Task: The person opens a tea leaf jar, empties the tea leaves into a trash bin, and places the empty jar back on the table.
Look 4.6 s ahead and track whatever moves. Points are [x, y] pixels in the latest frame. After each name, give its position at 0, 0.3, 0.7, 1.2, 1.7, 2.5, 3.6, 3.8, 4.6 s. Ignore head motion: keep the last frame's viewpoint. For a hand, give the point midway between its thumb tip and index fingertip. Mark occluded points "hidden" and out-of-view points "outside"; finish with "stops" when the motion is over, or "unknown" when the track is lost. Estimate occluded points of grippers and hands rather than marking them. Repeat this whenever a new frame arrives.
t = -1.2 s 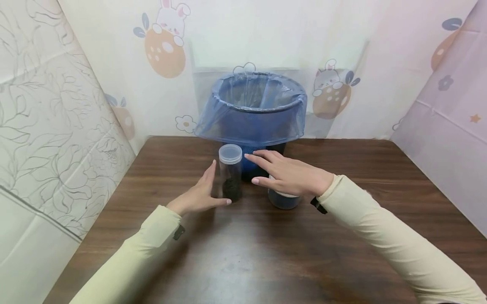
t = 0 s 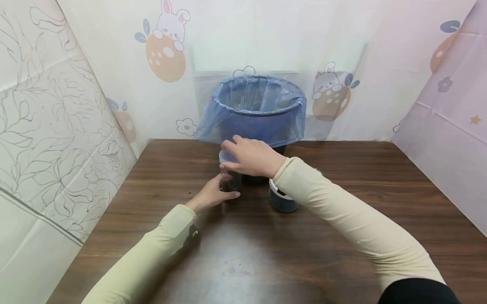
clear plastic tea leaf jar: [231, 178] [233, 179] [239, 173] [248, 179] [255, 189] [257, 197] [253, 200] stops
translucent round jar lid: [228, 156] [232, 157] [246, 154] [269, 167] [284, 181] [285, 190] stops
left hand: [243, 185] [243, 187] [242, 187] [245, 190] [250, 197] [251, 205] [247, 208] stops
right hand: [230, 159] [234, 158] [246, 156] [272, 167] [288, 183] [294, 195] [286, 194] [287, 196] [286, 182]

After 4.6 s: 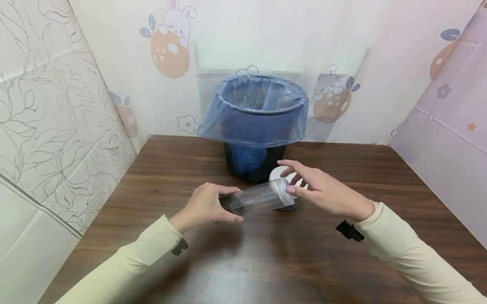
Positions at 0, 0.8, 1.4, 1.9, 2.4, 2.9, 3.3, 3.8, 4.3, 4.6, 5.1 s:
right hand: [288, 180] [291, 197] [291, 190] [290, 196] [292, 198] [291, 192] [291, 197] [288, 186] [288, 191] [288, 199] [291, 199]

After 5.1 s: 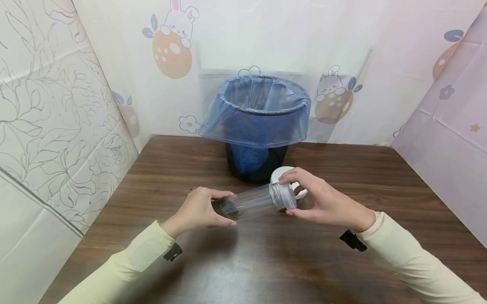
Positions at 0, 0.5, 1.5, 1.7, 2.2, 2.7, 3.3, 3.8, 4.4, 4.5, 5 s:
translucent round jar lid: [288, 196] [300, 194] [326, 186] [330, 185] [342, 187] [348, 193] [350, 193] [350, 195] stops
right hand: [292, 200] [304, 198] [327, 189] [331, 187] [343, 189] [349, 194] [351, 194] [351, 196] stops

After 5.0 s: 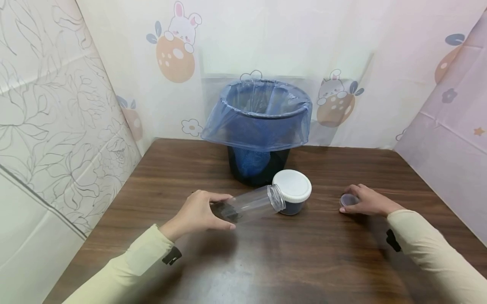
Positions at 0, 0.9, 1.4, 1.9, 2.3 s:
clear plastic tea leaf jar: [249, 205] [238, 184] [233, 172] [234, 154] [234, 130]
left hand: [242, 214] [232, 194] [227, 182] [228, 166] [226, 144]
right hand: [352, 202] [339, 154] [332, 125] [327, 96] [314, 88]

